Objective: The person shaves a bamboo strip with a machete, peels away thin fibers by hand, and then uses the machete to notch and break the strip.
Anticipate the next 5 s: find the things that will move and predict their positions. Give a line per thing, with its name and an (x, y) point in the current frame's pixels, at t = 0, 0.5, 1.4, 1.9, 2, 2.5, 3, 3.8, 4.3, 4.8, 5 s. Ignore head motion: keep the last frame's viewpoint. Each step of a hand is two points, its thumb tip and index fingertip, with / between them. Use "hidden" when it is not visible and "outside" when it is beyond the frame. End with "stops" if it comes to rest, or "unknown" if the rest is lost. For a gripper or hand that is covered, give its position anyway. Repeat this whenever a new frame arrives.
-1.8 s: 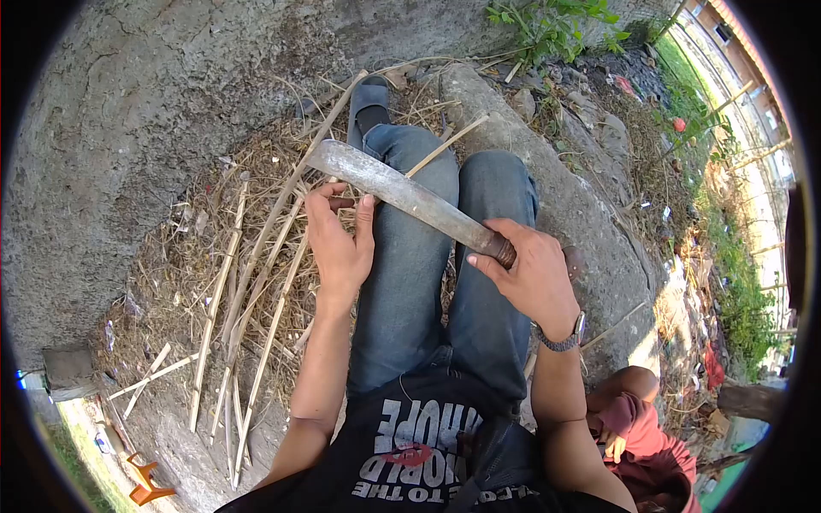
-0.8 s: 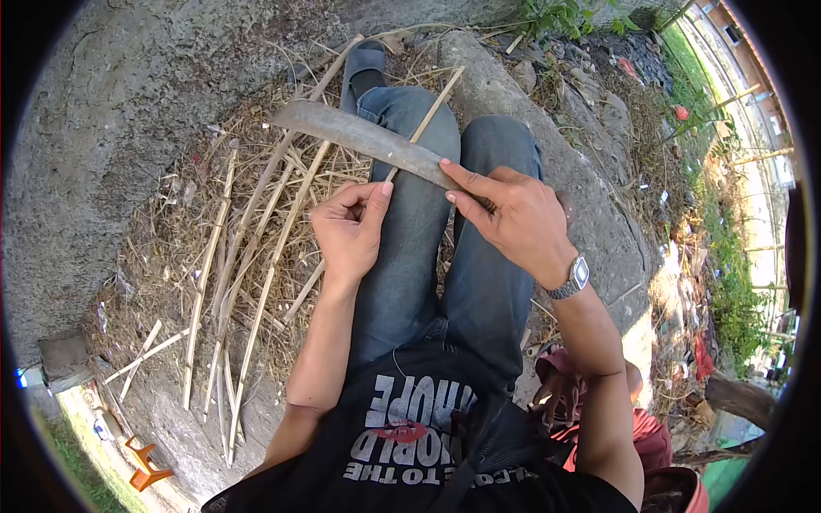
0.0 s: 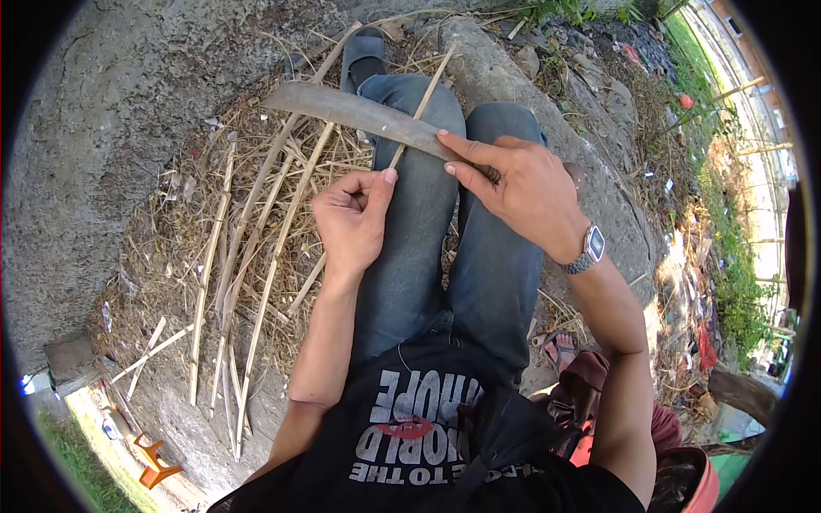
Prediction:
machete with a brown wooden handle: (407, 131) (429, 121) (403, 132) (436, 95) (418, 122) (435, 108) (514, 59) (557, 70) (560, 76) (576, 79) (587, 74)
short thin bamboo strip: (418, 114) (425, 117) (407, 129) (395, 134) (394, 142) (397, 150) (327, 165) hidden hidden hidden hidden
long wide bamboo strip: (319, 265) (319, 265) (319, 265) (319, 265) (319, 265) (319, 265) (319, 265) (360, 211) (331, 246) (257, 272) (202, 224)
left hand: (390, 166)/(392, 173) (386, 166)/(386, 188) (371, 187)/(369, 228) (353, 201)/(350, 248) (355, 200)/(350, 246) (356, 215)/(350, 260) (301, 232)/(305, 270) (328, 285)/(313, 274) (285, 332)/(271, 344) (184, 405)/(183, 414) (130, 398)/(133, 410)
right hand: (453, 170)/(443, 138) (481, 163)/(474, 130) (454, 171)/(446, 140) (497, 144)/(492, 117) (485, 171)/(479, 136) (487, 152)/(482, 126) (546, 107)/(545, 86) (587, 121)/(583, 102) (585, 124)/(582, 106) (598, 129)/(593, 109) (608, 127)/(604, 105)

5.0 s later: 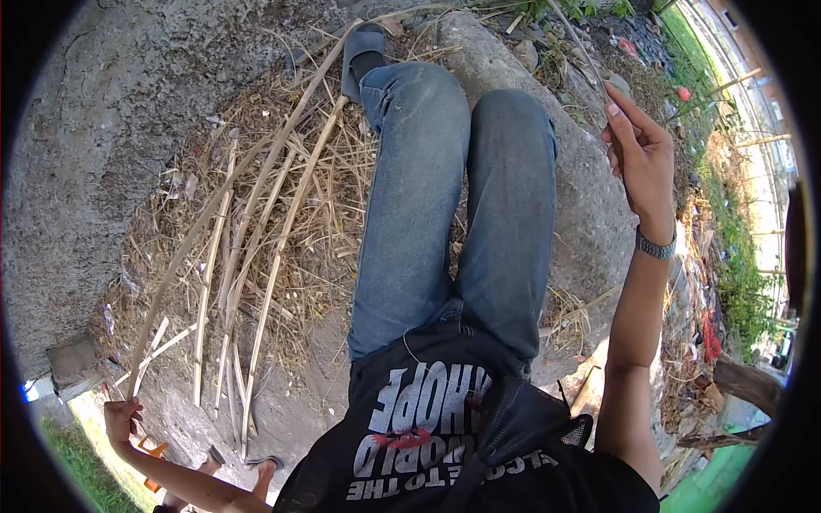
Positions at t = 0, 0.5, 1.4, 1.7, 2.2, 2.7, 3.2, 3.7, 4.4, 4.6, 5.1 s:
machete with a brown wooden handle: (588, 58) (513, 68) (399, 157) (393, 167) (424, 86) (455, 28) (464, 28) (476, 23) (486, 82) (507, 55) (633, 39)
long wide bamboo strip: (205, 218) (256, 101) (424, 91) (429, 91) (442, 109) (448, 114) (444, 108) (442, 119) (439, 141) (433, 138) (441, 121)
left hand: (132, 396)/(136, 409) (210, 247)/(223, 253) (373, 183)/(381, 219) (386, 174)/(394, 210) (375, 210)/(381, 246) (359, 236)/(364, 272) (347, 242)/(348, 279) (331, 259)/(321, 299) (320, 270)/(309, 307) (299, 279)/(288, 315) (285, 291)/(291, 318)
right hand: (610, 107)/(604, 88) (551, 137)/(548, 108) (458, 195)/(453, 155) (456, 198)/(448, 157) (469, 128)/(468, 88) (495, 65)/(497, 46) (497, 65)/(520, 60) (516, 57)/(530, 56) (522, 118)/(537, 102) (541, 93)/(554, 84) (637, 62)/(632, 76)

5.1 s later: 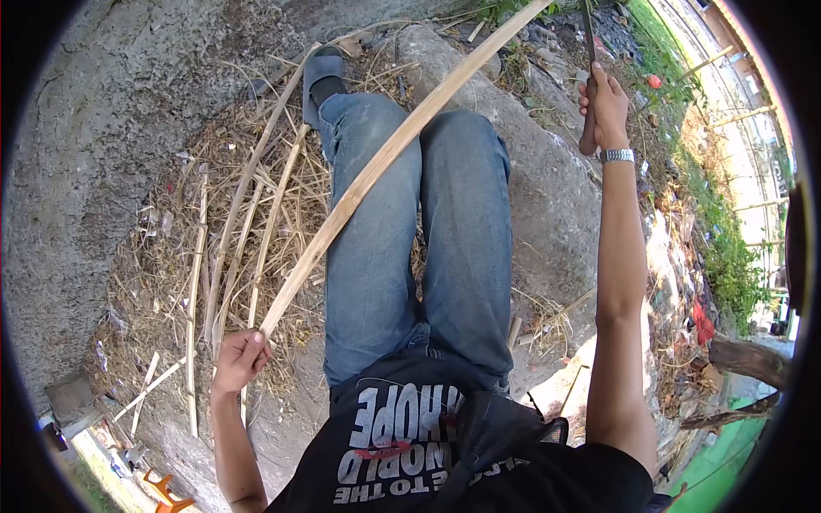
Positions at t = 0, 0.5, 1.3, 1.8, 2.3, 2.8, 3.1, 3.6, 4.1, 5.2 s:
machete with a brown wooden handle: (590, 38) (593, 33) (566, 55) (594, 42) (564, 52) (593, 46) (544, 60) (560, 43) (540, 55) (423, 80)
long wide bamboo strip: (385, 156) (382, 158) (390, 159) (396, 159) (401, 152) (404, 150) (424, 147) (432, 132) (431, 136) (386, 106)
left hand: (258, 330)/(267, 354) (263, 326)/(276, 342) (243, 299)/(238, 314) (249, 292)/(240, 307) (255, 292)/(244, 309) (252, 282)/(241, 298) (270, 275)/(257, 292) (302, 251)/(287, 268) (300, 239)/(281, 259) (324, 180)/(299, 210)
right hand: (596, 62)/(591, 78) (597, 51)/(590, 65) (576, 75)/(572, 100) (594, 53)/(586, 71) (574, 75)/(566, 96) (596, 63)/(585, 78) (558, 98)/(548, 124) (575, 82)/(564, 106) (560, 83)/(551, 105) (446, 98)/(449, 133)

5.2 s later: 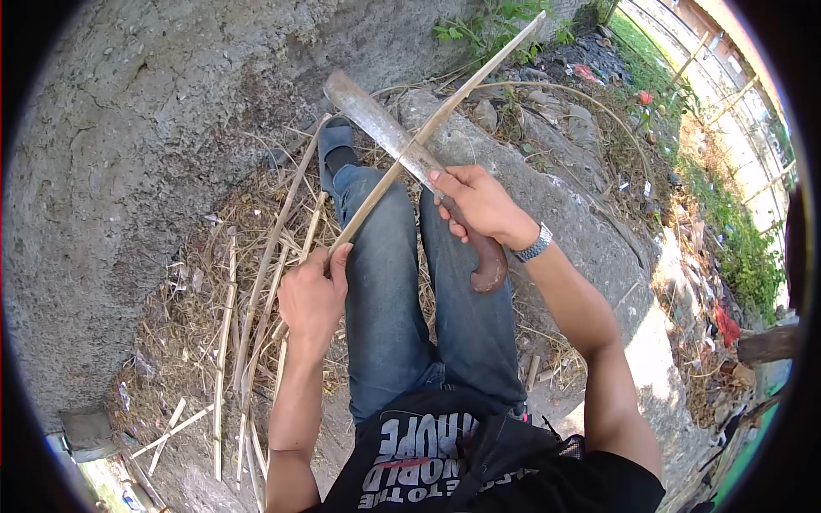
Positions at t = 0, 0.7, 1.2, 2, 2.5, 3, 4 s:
machete with a brown wooden handle: (413, 156) (437, 111) (404, 130) (398, 142) (448, 133) (409, 155) (372, 237)
long wide bamboo strip: (387, 180) (380, 183) (385, 174) (220, 155) (371, 247) (374, 228) (362, 263)
left hand: (343, 242)/(325, 267) (358, 220)/(344, 244) (350, 235)/(354, 225) (395, 196)/(394, 206) (323, 286)/(313, 264) (335, 293)/(340, 321) (351, 280)/(352, 312)
right hand: (432, 169)/(439, 197) (451, 124)/(449, 152) (419, 162)/(424, 189) (400, 231)/(397, 187) (468, 194)/(475, 183) (439, 210)/(447, 190) (406, 238)/(440, 226)

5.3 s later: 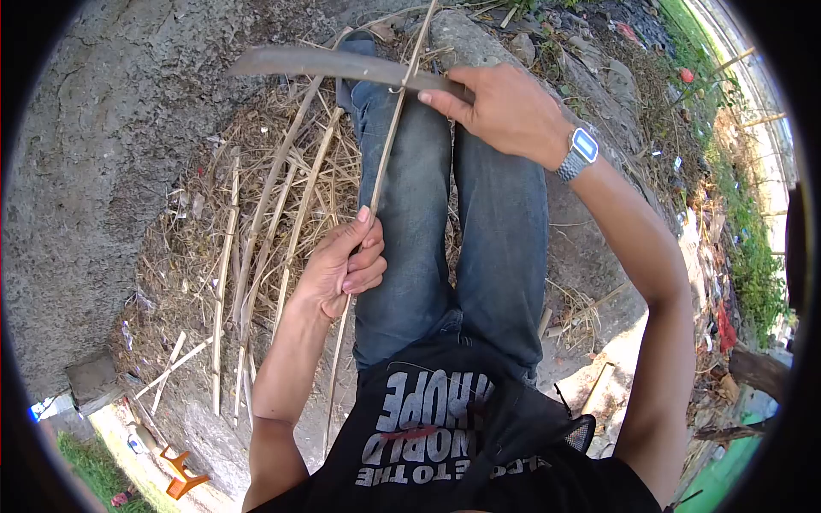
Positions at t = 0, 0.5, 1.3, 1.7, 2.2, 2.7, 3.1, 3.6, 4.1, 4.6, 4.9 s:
machete with a brown wooden handle: (391, 73) (410, 37) (427, 61) outside (498, 3) (418, 104) outside outside (441, 31) outside (455, 24)
left hand: (361, 200)/(361, 241) (357, 218)/(359, 259) (357, 236)/(351, 274) (361, 237)/(362, 278) (347, 243)/(352, 285) (345, 242)/(351, 282) (333, 242)/(344, 281) (340, 240)/(340, 264) (342, 252)/(337, 274) (342, 262)/(342, 282) (340, 258)/(338, 273)
right hand: (425, 104)/(458, 101) (447, 58)/(483, 66) (473, 80)/(506, 77) (503, 9)/(524, 35) (513, 10)/(522, 55) (456, 117)/(489, 101) outside/(564, 26) outside/(545, 29) (476, 57)/(503, 73) (547, 10)/(547, 47) (492, 51)/(510, 71)

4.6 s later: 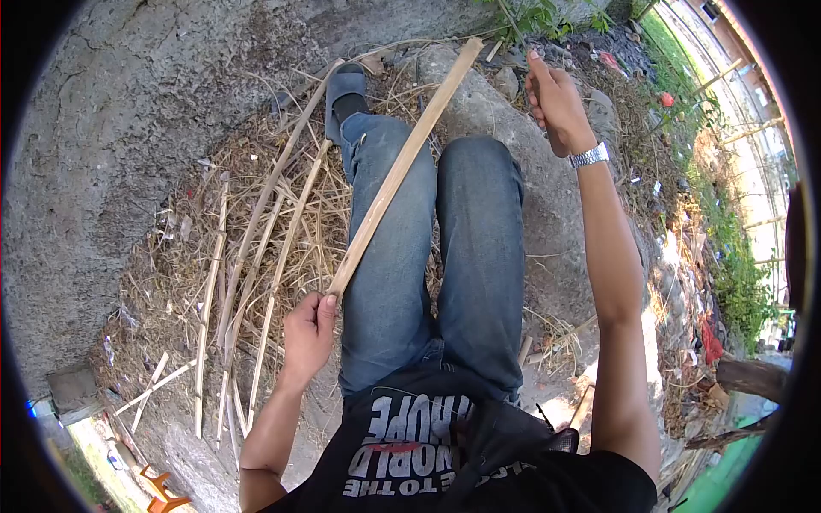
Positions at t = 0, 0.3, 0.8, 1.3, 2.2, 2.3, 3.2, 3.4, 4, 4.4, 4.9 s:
machete with a brown wooden handle: (520, 35) (444, 70) (467, 63) (543, 35) (371, 161) (364, 193) (380, 148) (406, 89) (380, 170) (573, 7) (506, 29)
long wide bamboo strip: (363, 235) (362, 233) (357, 248) (345, 238) (355, 236) (363, 235) (362, 245) (361, 243) (366, 246) (328, 246) (333, 236)
left hand: (331, 294)/(330, 313) (329, 291)/(327, 304) (328, 287)/(317, 298) (305, 303)/(294, 313) (346, 247)/(356, 271) (349, 246)/(357, 271) (345, 272)/(354, 296) (342, 270)/(350, 293) (345, 276)/(353, 300) (311, 294)/(324, 318) (312, 278)/(319, 300)
right hand: (530, 54)/(529, 89) (477, 97)/(493, 115) (493, 88)/(516, 102) (568, 66)/(571, 101) (410, 191)/(447, 180) (405, 204)/(443, 190) (415, 173)/(455, 162) (441, 115)/(476, 123) (414, 184)/(446, 171) (574, 11)/(578, 50) (521, 43)/(525, 83)

